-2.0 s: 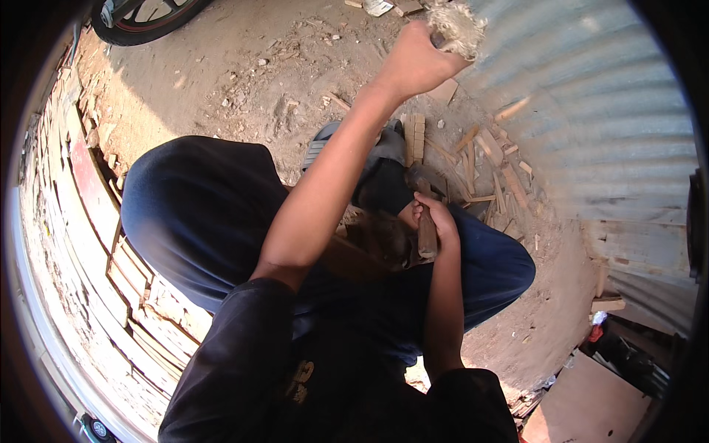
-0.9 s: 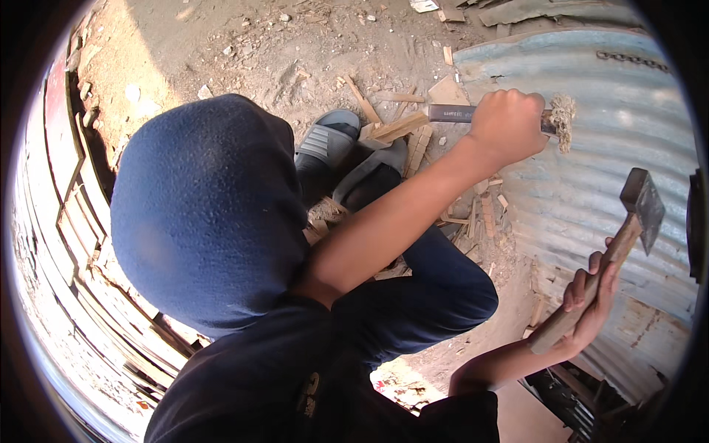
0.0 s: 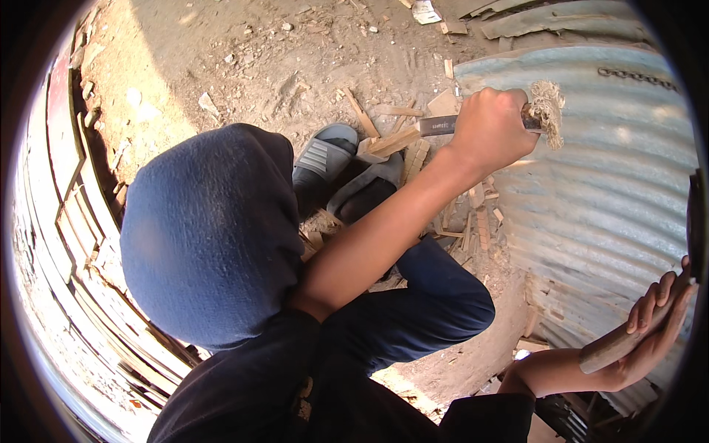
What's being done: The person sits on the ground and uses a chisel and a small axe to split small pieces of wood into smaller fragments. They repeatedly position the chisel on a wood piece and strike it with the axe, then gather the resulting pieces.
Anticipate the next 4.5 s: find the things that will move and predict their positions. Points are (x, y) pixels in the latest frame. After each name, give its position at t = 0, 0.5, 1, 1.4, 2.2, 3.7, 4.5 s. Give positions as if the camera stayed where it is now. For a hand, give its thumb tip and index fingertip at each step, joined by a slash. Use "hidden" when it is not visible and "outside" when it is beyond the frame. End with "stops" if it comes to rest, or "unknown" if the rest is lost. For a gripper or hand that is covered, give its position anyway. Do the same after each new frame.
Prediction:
chisel with frayed wooden handle: (490, 122) (490, 126) (486, 130) (501, 141) (491, 143) (474, 155) (476, 152)
small axe with wooden handle: (668, 301) (651, 248) (605, 226) (662, 251) (619, 240) (559, 230) (636, 278)
left hand: (525, 126)/(512, 121) (525, 136)/(513, 129) (521, 141)/(508, 133) (526, 147)/(520, 140) (528, 156)/(515, 151) (513, 165)/(500, 159) (504, 166)/(494, 157)
right hand: (684, 289)/(682, 255) (648, 263)/(642, 238) (610, 231)/(597, 222) (641, 252)/(638, 239) (617, 257)/(607, 243) (543, 238)/(538, 233) (616, 275)/(610, 261)

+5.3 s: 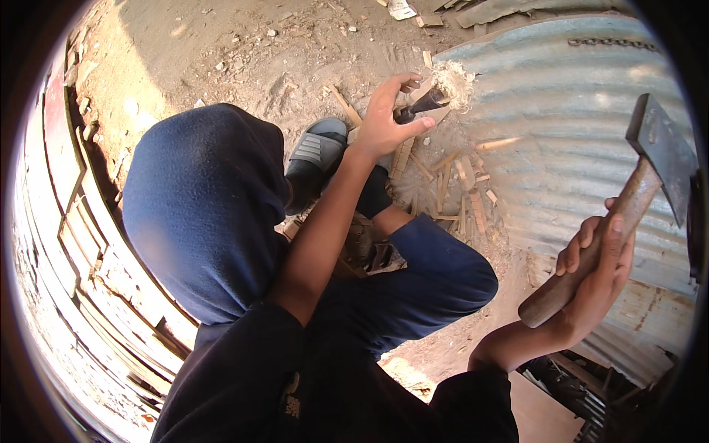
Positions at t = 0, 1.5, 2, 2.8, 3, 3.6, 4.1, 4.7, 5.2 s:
chisel with frayed wooden handle: (423, 104) (391, 114) (391, 114) (391, 114) (391, 114) (391, 114) (391, 114) (391, 114) (402, 109)
small axe with wooden handle: (623, 216) (472, 159) (517, 147) (445, 156) (444, 158) (433, 158) (437, 177) (419, 204) (429, 199)
thin split wood strip: hidden (371, 119) (371, 119) (371, 119) (371, 119) (358, 116) (353, 110) (401, 113) (422, 117)
left hand: (427, 112)/(415, 79) (326, 113)/(354, 120) (325, 114)/(352, 120) (327, 115)/(355, 121) (333, 110)/(358, 115) (338, 112)/(357, 118) (377, 111)/(371, 109) (408, 123)/(388, 127) (414, 120)/(405, 127)
right hand: (615, 213)/(604, 199) (460, 165)/(464, 164) (509, 146)/(506, 150) (428, 160)/(435, 165) (432, 157)/(435, 164) (416, 157)/(431, 152) (430, 167)/(424, 172) (412, 191)/(411, 195) (441, 121)/(452, 118)

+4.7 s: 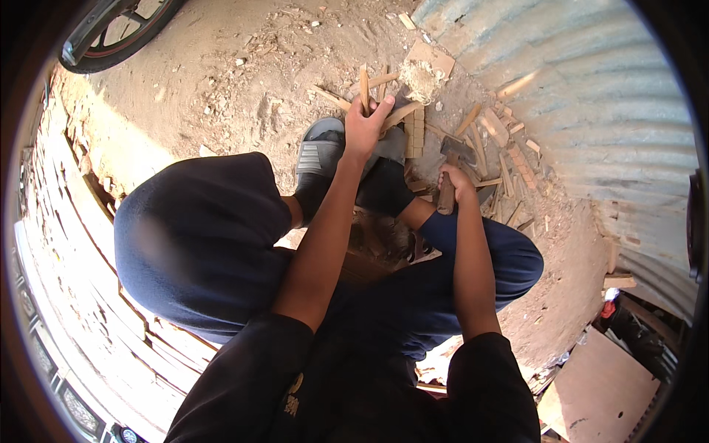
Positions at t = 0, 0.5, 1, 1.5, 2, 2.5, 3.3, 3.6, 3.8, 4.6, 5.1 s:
chisel with frayed wooden handle: (405, 95) (397, 83) (394, 89) (406, 96) (411, 114) (447, 116) (463, 76) (431, 49) (422, 58) (391, 32) (374, 23)
wood block with upright slat: (399, 115) (399, 115) (399, 115) (399, 115) (383, 128) (383, 107) (377, 125) stops
thin split wood strip: (364, 92) (372, 82) (322, 101) (313, 60) (325, 51) stops
left hand: (391, 97)/(375, 109) (398, 92)/(395, 101) (326, 84)/(336, 99) (351, 76)/(340, 80) (367, 146)/(367, 127) (371, 139)/(359, 120) (344, 109)/(359, 88) (404, 86)/(429, 35) (431, 97)/(446, 51) (467, 32)/(452, 38) (449, 32)/(440, 41)
right hand: (440, 164)/(440, 169) (418, 82)/(440, 73) (410, 78)/(407, 91) (414, 93)/(409, 95) (428, 99)/(427, 89) (469, 101)/(459, 92) (494, 48)/(481, 53) (434, 17)/(433, 23) (430, 28)/(428, 31) (444, 153)/(452, 159) (438, 156)/(438, 162)

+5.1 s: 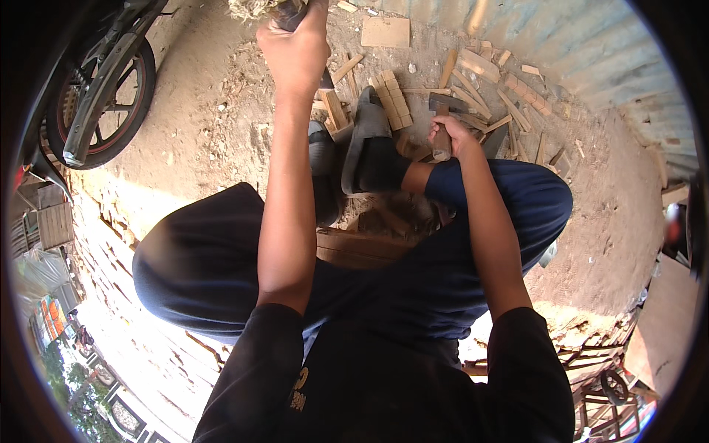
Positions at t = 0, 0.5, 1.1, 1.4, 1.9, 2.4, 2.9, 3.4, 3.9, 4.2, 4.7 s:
chisel with frayed wooden handle: (294, 28) (308, 23) (329, 42) (321, 41) (336, 41) (351, 40) (348, 44) (340, 43) (324, 43) (327, 57) (281, 67)
small axe with wooden handle: (443, 127) outside hidden outside outside outside hidden hidden hidden (419, 18) outside
left hand: (316, 3)/(317, 14) (343, 2)/(344, 19) (370, 14)/(367, 16) (367, 15)/(361, 15) (378, 20)/(371, 20) (389, 24)/(383, 22) (390, 29)/(384, 29) (380, 31)/(373, 29) (363, 27)/(361, 30) (355, 39)/(353, 40) (205, 54)/(202, 41)
right hand: (428, 117)/(431, 123) outside/(509, 5) unknown

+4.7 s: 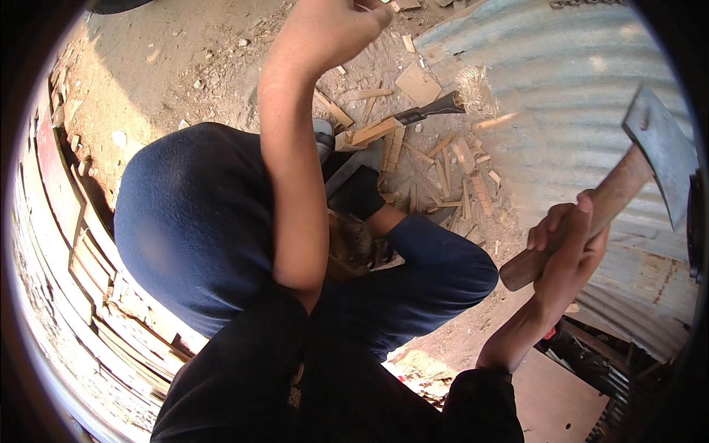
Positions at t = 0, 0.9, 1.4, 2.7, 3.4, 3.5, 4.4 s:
chisel with frayed wooden handle: (435, 107) (465, 106) (450, 97) (488, 120) (461, 98) stops
small axe with wooden handle: (604, 203) (430, 230) (390, 226) (497, 218) (572, 186) (645, 232) (532, 148)
left hand: (403, 28)/(392, 5) (477, 101)/(476, 89) (451, 55)/(441, 68) (440, 29)/(464, 40) outside outside outside
right hand: (578, 205)/(568, 200) (424, 221)/(414, 228) (380, 219)/(375, 225) (474, 216)/(467, 219) (559, 190)/(543, 195) (645, 209)/(623, 189) (519, 149)/(514, 152)

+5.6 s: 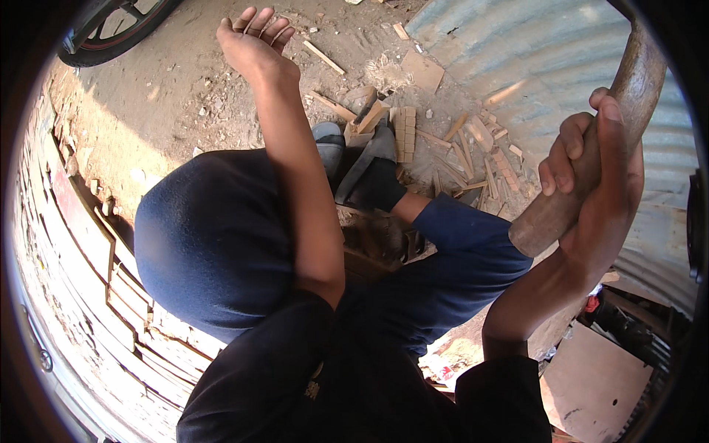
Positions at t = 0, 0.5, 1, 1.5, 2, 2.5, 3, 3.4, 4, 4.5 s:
chisel with frayed wooden handle: (373, 95) (373, 95) (403, 87) (388, 85) (372, 86) (384, 94) (385, 99) (379, 98) (407, 122) (365, 73)
small axe with wooden handle: (615, 127) (454, 131) (435, 170) (434, 174) stops
flat split wood strip: hidden hidden hidden hidden (350, 142) (352, 154) (426, 167) (470, 140) (461, 120) (461, 120)
left hand: (225, 27)/(255, 13) (347, 29)/(330, 27) (405, 76)/(396, 65) (362, 55)/(363, 50) (338, 35)/(348, 37) (352, 41)/(361, 43) (365, 54)/(371, 58) (361, 57)/(369, 59) (388, 77)/(394, 82) outside/(330, 2)
right hand: (591, 105)/(570, 113) (434, 131)/(434, 139) (423, 164)/(421, 167) (364, 110)/(392, 93) (344, 176)/(349, 168) (355, 184)/(364, 174) (430, 188)/(424, 181) (465, 135)/(470, 133) (416, 157)/(413, 161) (411, 160)/(409, 164)

